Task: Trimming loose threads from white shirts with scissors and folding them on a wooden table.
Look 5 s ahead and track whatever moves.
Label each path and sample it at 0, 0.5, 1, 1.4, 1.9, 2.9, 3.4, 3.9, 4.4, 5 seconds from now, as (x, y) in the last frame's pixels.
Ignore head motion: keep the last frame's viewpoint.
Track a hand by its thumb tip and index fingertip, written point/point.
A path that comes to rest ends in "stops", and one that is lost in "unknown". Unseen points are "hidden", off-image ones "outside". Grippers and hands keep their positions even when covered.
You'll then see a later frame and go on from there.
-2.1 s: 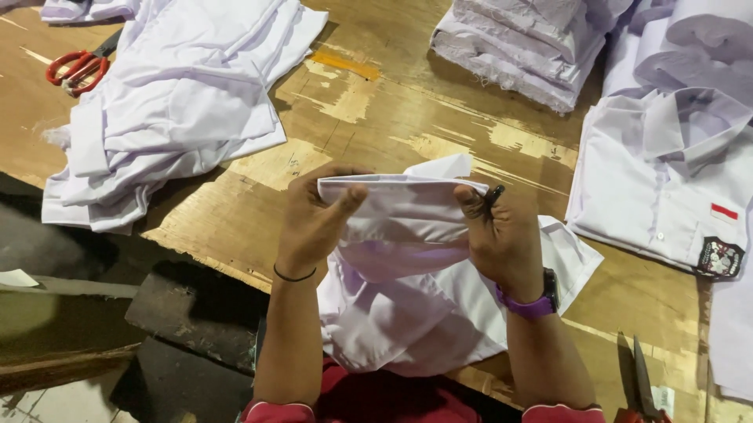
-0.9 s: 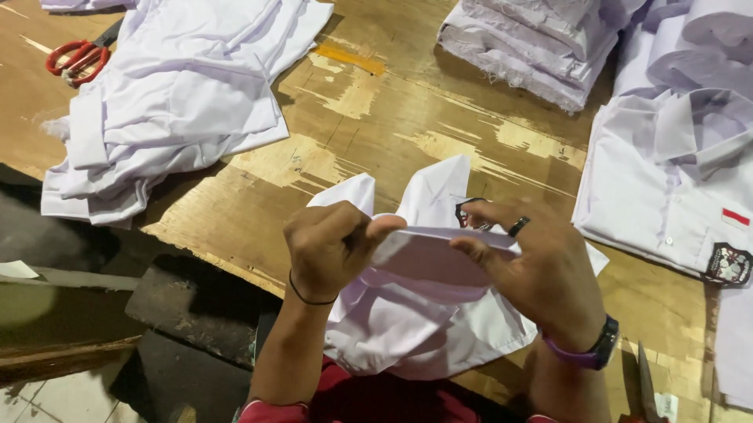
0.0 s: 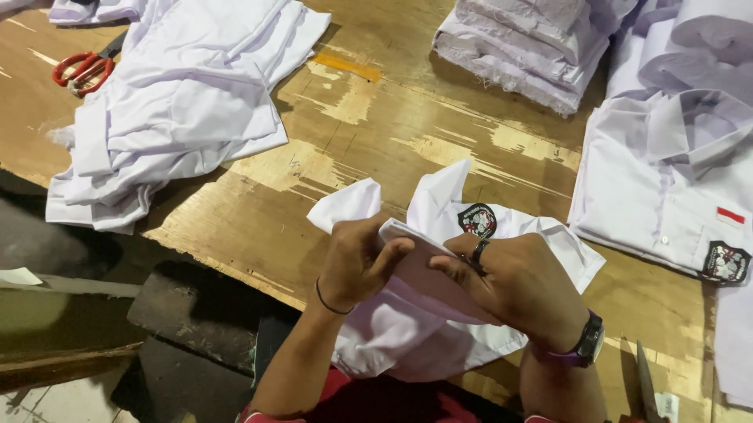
white collared shirt with badge: (424, 300) (422, 307) (419, 285) (426, 271) (427, 254) (424, 250) (424, 271) (425, 264) (424, 268) (423, 256)
left hand: (411, 244)/(386, 253) (424, 246)/(411, 251) (407, 210)/(398, 208) (383, 185)/(379, 183) (420, 139)/(420, 140) (405, 164)/(418, 153) (410, 214)/(430, 193) (412, 215)/(423, 198) (414, 215)/(425, 198) (368, 152)/(382, 141)
right hand: (437, 265)/(451, 262) (445, 275)/(463, 281) (454, 243)/(467, 231) (481, 202)/(492, 198) (497, 181)/(529, 158) (460, 175)/(490, 124) (413, 227)/(468, 133) (413, 212)/(471, 130) (424, 219)/(479, 131) (463, 202)/(507, 132)

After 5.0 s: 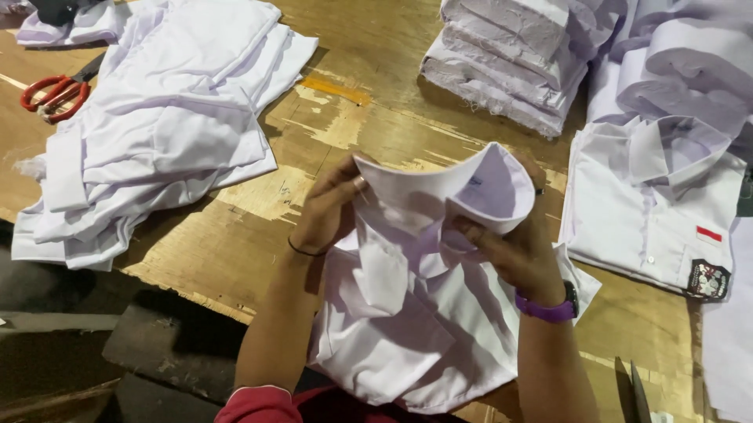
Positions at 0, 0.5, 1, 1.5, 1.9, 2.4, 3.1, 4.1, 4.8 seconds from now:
white collared shirt with badge: (424, 288) (424, 285) (420, 282) (420, 285) (424, 290) (449, 310) (448, 324) (442, 313) (441, 316)
left hand: (363, 181)/(376, 170) (339, 170)/(348, 150) (338, 154)/(344, 164) (266, 137)/(188, 117) (363, 190)/(378, 166) (452, 247)/(472, 193) (486, 265)/(469, 149) (473, 223)/(456, 175) (465, 210)/(440, 186)
right hand: (462, 233)/(503, 162) (475, 191)/(503, 160) (480, 189)/(511, 159) (476, 193)/(507, 160) (479, 196)/(514, 160) (469, 191)/(496, 150) (475, 218)/(477, 148) (460, 218)/(451, 206) (467, 204)/(482, 207)

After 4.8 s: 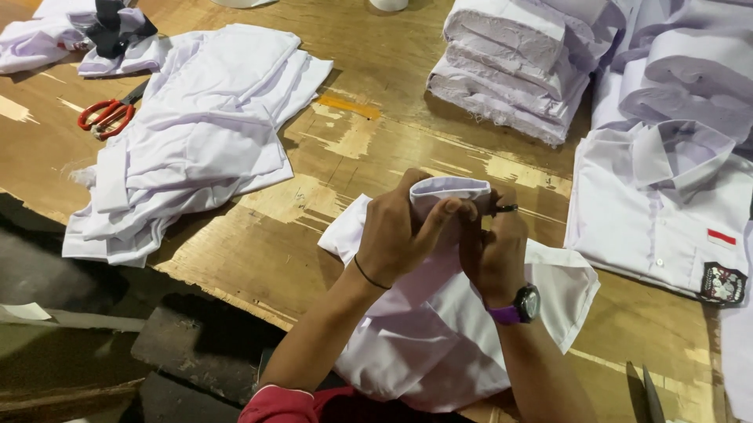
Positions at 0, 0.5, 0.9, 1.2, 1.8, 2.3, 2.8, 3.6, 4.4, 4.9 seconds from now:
left hand: (456, 203)/(435, 184) (462, 235)/(437, 199) (440, 243)/(442, 186) (435, 234)/(448, 214) (443, 244)/(465, 209) (448, 245)/(457, 227) (435, 245)/(444, 231) (427, 242)/(445, 225) (432, 235)/(446, 217) (402, 212)/(382, 156)
right hand: (461, 201)/(478, 205) (475, 196)/(487, 197) (494, 193)/(496, 184) (481, 198)/(490, 173) (471, 204)/(485, 171) (454, 222)/(466, 184) (461, 212)/(485, 225) (466, 213)/(476, 203) (462, 205)/(490, 180) (473, 207)/(499, 182)

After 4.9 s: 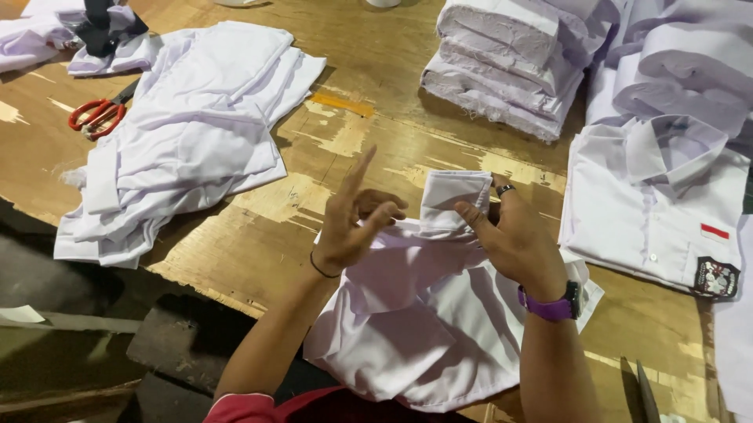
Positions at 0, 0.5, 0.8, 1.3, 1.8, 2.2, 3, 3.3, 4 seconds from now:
white collared shirt with badge: (426, 300) (429, 306) (433, 302) (434, 301) (434, 302) (435, 303) (435, 297) (440, 297) (426, 273)
left hand: (395, 209)/(375, 153) (452, 233)/(431, 146) (446, 236)/(438, 155) (434, 193)/(437, 193) (422, 185)/(427, 206) (443, 199)/(427, 214) (398, 175)/(398, 178) (474, 220)/(405, 162) (379, 169)/(383, 165)
right hand: (467, 204)/(493, 178) (469, 200)/(482, 176) (470, 203)/(476, 178) (463, 194)/(467, 192) (469, 189)/(470, 208) (475, 184)/(475, 204) (460, 194)/(449, 186) (460, 189)/(465, 173) (497, 185)/(493, 178)

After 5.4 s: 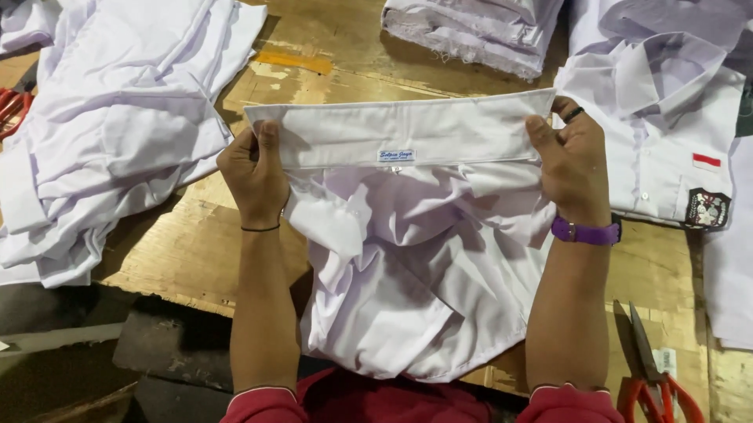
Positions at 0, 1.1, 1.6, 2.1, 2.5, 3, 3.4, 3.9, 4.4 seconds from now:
white collared shirt with badge: (414, 241) (414, 242) (413, 236) (416, 236) (419, 228) (453, 141) (479, 76) (406, 186) (389, 198)
left hand: (269, 120)/(272, 161) (308, 165)/(284, 103) (298, 145)/(293, 116) (301, 141)/(305, 134) (286, 119)/(295, 124) unknown
right hand: (537, 114)/(535, 99) (531, 111)/(556, 99) (536, 113)/(562, 89) (539, 117)/(557, 96) (560, 105)/(567, 112) unknown

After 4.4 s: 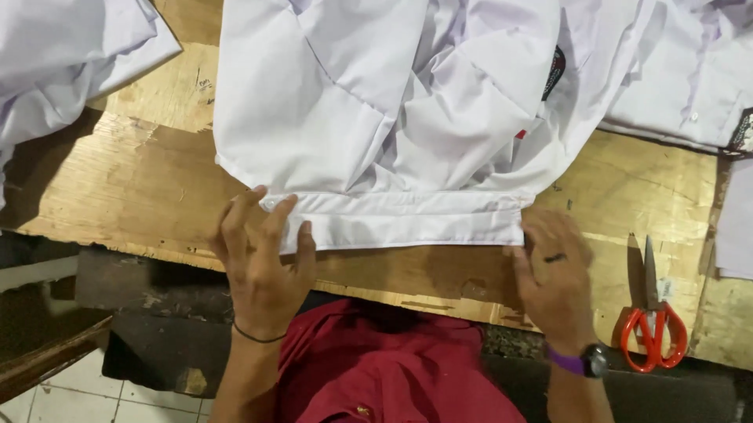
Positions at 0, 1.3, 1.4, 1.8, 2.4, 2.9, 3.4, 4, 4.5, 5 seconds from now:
red-handled scissors: (652, 308) (677, 307) (679, 307) (625, 278) (579, 244) (457, 160) (479, 162) stops
left hand: (304, 218)/(294, 198) (272, 204)/(249, 177) (269, 170)/(254, 146) (254, 141)/(251, 140) (192, 169)/(169, 146) (216, 140)/(215, 137) (206, 224)/(183, 203) (269, 233)/(271, 221) (263, 269)/(238, 228) (259, 309)/(217, 283)

